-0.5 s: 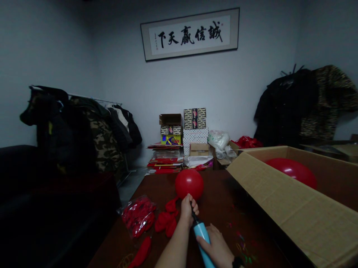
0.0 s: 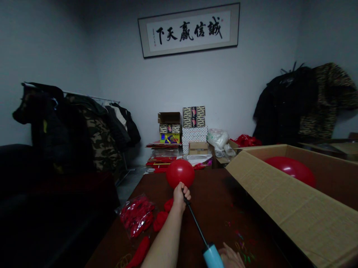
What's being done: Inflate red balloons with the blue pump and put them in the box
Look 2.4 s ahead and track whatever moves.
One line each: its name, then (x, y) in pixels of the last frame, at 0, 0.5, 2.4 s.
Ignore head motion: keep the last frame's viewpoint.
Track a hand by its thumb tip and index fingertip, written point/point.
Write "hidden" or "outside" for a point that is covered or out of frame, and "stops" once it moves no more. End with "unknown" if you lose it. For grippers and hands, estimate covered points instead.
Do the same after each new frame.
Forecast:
inflated red balloon: (180, 173) (186, 180) (197, 182)
left hand: (184, 181)/(183, 188) (189, 186)/(189, 193) (198, 194)/(199, 204)

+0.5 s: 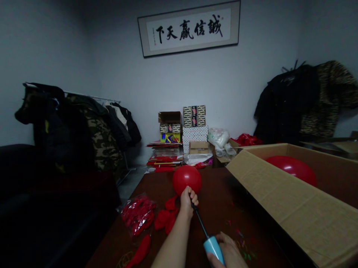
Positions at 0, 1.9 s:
inflated red balloon: (187, 179) (197, 181)
left hand: (190, 185)/(190, 192) (199, 193)/(200, 202)
right hand: (210, 253)/(213, 249) (210, 245)/(210, 248)

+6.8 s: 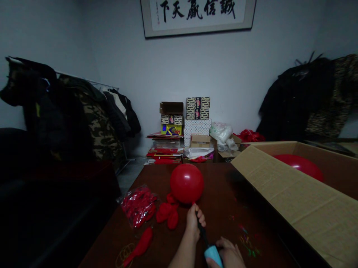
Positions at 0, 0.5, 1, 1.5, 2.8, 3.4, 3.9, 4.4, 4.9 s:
blue hand pump: (211, 255) (203, 240) (213, 264) (226, 265) outside (204, 246) outside (218, 266) (210, 241)
left hand: (196, 202)/(196, 211) (193, 201)/(194, 210) (193, 203)/(193, 211) (192, 192)/(192, 199) (198, 203)/(199, 210) (191, 203)/(191, 212) (191, 206)/(191, 213) (192, 206)/(193, 214) (195, 207)/(196, 210)

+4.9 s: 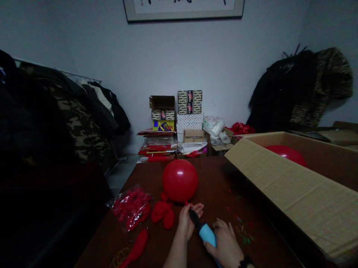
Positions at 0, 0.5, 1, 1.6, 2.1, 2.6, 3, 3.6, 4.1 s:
blue hand pump: (208, 236) (207, 236) (205, 234) (202, 235) (213, 259) (212, 254) (202, 239) (212, 258) (208, 250)
right hand: (209, 243)/(211, 232) (207, 240)/(211, 232) (204, 237)/(208, 231) (202, 237)/(205, 234) (218, 262)/(217, 265) unknown

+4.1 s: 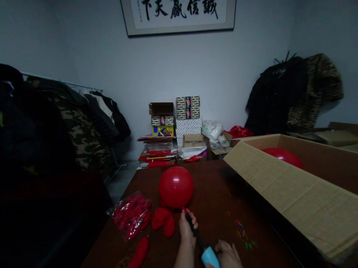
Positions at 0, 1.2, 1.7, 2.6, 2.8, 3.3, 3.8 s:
blue hand pump: (209, 256) (199, 244) (208, 263) (197, 248) (203, 262) (201, 263) (199, 258)
left hand: (185, 208)/(188, 211) (181, 205)/(183, 213) stops
right hand: (215, 261)/(213, 257) (200, 250)/(204, 245) unknown

